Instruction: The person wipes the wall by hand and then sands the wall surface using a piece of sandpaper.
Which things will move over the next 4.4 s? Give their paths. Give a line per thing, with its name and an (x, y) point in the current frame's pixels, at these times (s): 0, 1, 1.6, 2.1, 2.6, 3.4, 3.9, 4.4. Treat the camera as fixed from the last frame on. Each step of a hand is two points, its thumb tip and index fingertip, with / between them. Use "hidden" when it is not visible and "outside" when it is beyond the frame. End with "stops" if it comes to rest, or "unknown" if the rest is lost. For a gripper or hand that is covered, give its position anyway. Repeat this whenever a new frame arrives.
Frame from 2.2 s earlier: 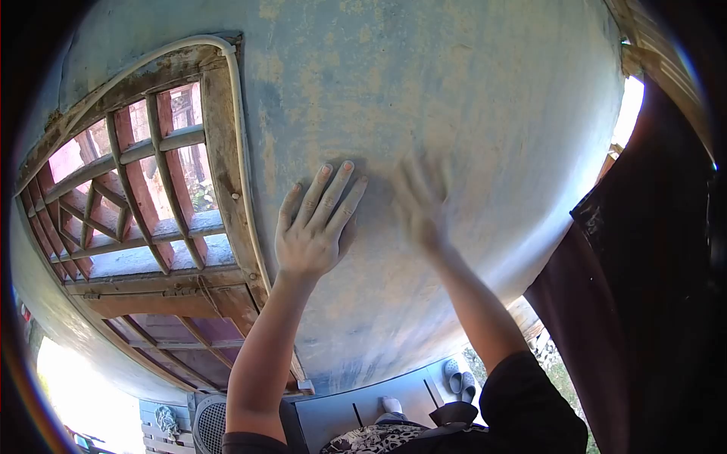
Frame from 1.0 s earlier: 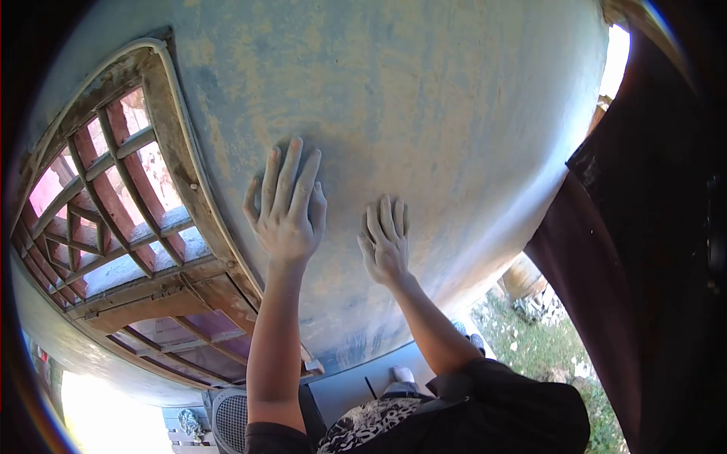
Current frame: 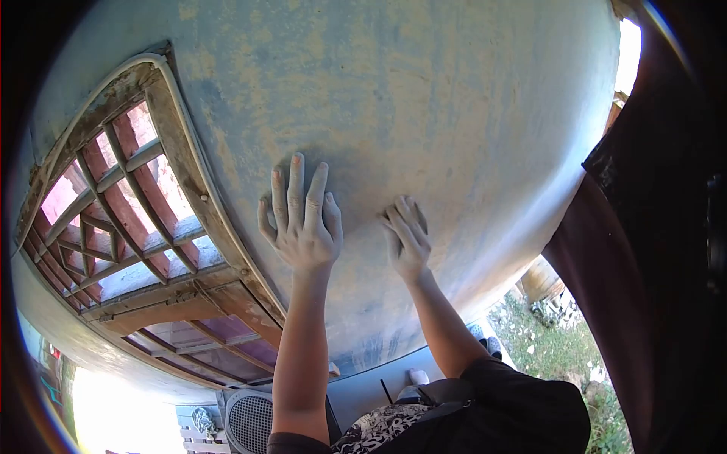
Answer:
folded gray sandpaper piece: (407, 217) (412, 214) (414, 191) (407, 197) (404, 208) (415, 210) (412, 220) (416, 222)
pale gray-green sandpaper piece: (298, 201) (301, 222) stops
left hand: (322, 193)/(314, 164) (340, 213)/(304, 188) (346, 225)/(305, 195) (344, 230)/(310, 198) stops
right hand: (385, 222)/(390, 209) (384, 221)/(386, 209) (389, 200)/(392, 180) (380, 211)/(382, 193) (380, 218)/(380, 202) (399, 210)/(399, 195) (384, 232)/(389, 210) (390, 234)/(393, 209)

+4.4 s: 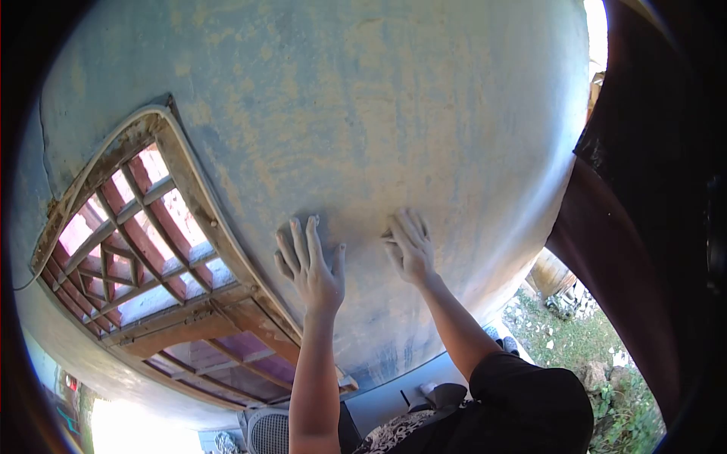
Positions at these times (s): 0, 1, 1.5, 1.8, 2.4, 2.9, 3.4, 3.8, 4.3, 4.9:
folded gray sandpaper piece: (407, 229) (393, 232) (382, 230) (399, 201) (392, 209) (390, 209) (403, 172) (452, 110) (439, 96) (389, 130)
pale gray-green sandpaper piece: (298, 239) (299, 245) (300, 247) (299, 240) (299, 234) (302, 239) (319, 247) stops
right hand: (383, 243)/(384, 220) (379, 243)/(377, 226) (365, 243)/(362, 223) (386, 212)/(386, 189) (377, 223)/(382, 200) (377, 223)/(376, 201) (390, 188)/(383, 165) (427, 113)/(436, 84) (411, 101)/(412, 70) (363, 155)/(358, 122)

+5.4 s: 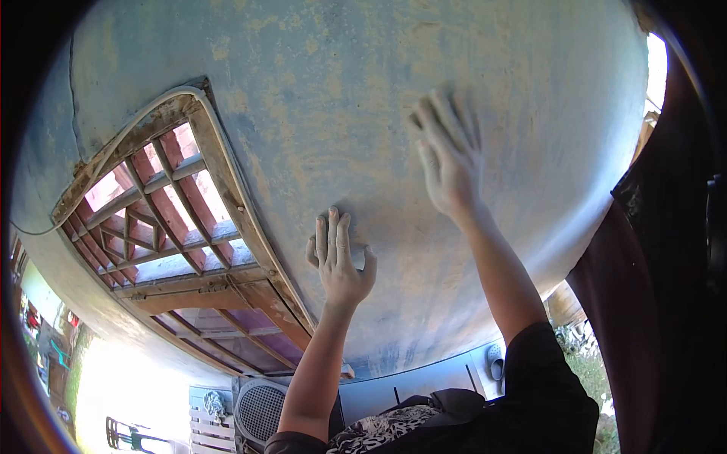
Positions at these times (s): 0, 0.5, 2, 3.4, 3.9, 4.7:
folded gray sandpaper piece: (443, 119) (406, 102) (371, 187) (385, 180) (390, 184) (404, 184)
pale gray-green sandpaper piece: (343, 246) (336, 249) (323, 237) (330, 246) (321, 229) (342, 258)
left hand: (361, 249)/(341, 215) (357, 250)/(339, 217) (341, 235)/(323, 209) (334, 255)/(325, 232) (325, 236)/(313, 210) (347, 266)/(337, 245)
right hand: (416, 140)/(410, 107) (385, 130)/(378, 89) (358, 226)/(334, 199) (369, 219)/(347, 195) (370, 222)/(349, 198) (383, 216)/(365, 196)

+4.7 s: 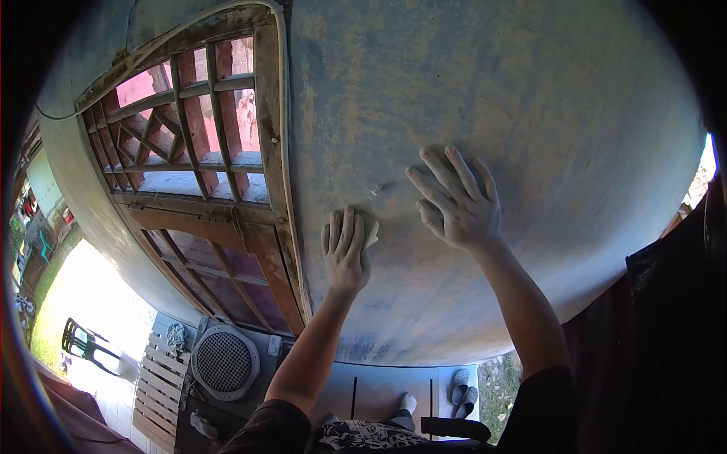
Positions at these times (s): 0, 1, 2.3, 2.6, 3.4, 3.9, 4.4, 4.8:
folded gray sandpaper piece: (451, 175) hidden (468, 201) (468, 219) (452, 210) hidden hidden hidden
pale gray-green sandpaper piece: (359, 229) (371, 242) (378, 234) (344, 214) (369, 232) (369, 227) (359, 227) (341, 213)
left hand: (362, 239)/(358, 215) (373, 251)/(366, 226) (373, 243)/(367, 215) (357, 229)/(343, 200) (380, 235)/(354, 213) (379, 231)/(365, 205) (364, 232)/(361, 206) (348, 222)/(349, 199)

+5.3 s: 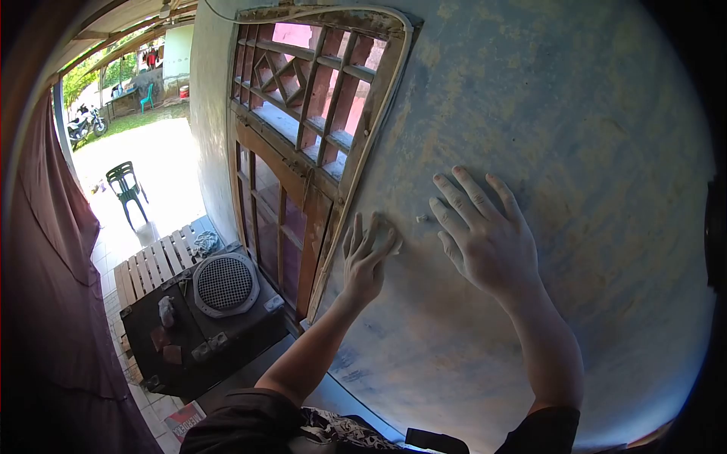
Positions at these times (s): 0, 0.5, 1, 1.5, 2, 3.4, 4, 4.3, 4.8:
pale gray-green sandpaper piece: (382, 236) (386, 234) (390, 217) (381, 246) (351, 258) (347, 269) (341, 255) (345, 272) (346, 271)
left hand: (381, 249)/(398, 231) (390, 242)/(395, 219) (401, 232)/(396, 198) (385, 251)/(376, 225) (363, 263)/(351, 242) (357, 277)/(353, 256) (352, 264)/(346, 248) (356, 277)/(351, 262) (357, 276)/(352, 261)
right hand: (443, 233)/(440, 205) (442, 235)/(439, 206) (417, 252)/(410, 226) (414, 260)/(410, 243) (402, 265)/(400, 247) (370, 274)/(362, 254) (371, 277)/(363, 257) stops

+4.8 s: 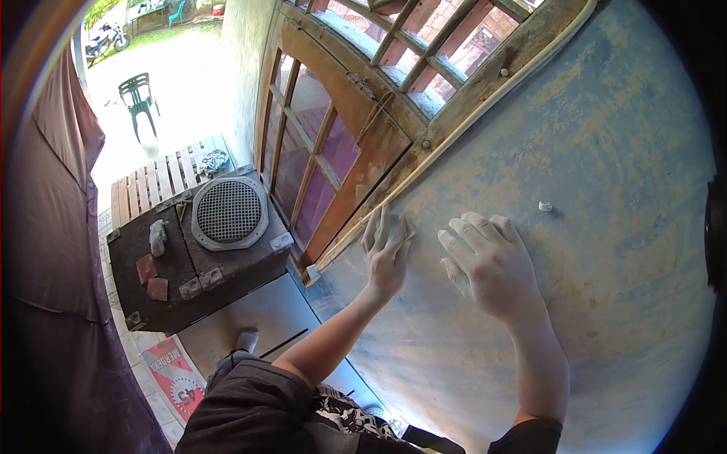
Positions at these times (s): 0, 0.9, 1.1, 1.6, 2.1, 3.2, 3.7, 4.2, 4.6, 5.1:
pale gray-green sandpaper piece: (395, 232) (391, 237) (407, 207) (401, 218) (387, 235) (410, 233) (404, 241) (431, 251) (449, 249) (468, 248)
left hand: (407, 241)/(407, 221) (402, 246)/(404, 227) (420, 221)/(421, 198) (416, 226)/(419, 207) (405, 243)/(408, 224) (424, 245)/(428, 227) (416, 251)/(422, 236) (436, 261)/(437, 238) (446, 261)/(446, 237) (464, 260)/(474, 235)
right hand: (447, 263)/(446, 235) (450, 265)/(449, 237) (449, 264)/(448, 237) (454, 274)/(453, 251) (467, 268)/(465, 251) (465, 250)/(468, 223) (481, 232)/(487, 218) (512, 259)/(520, 254) (513, 262)/(517, 257) (504, 270)/(501, 265)

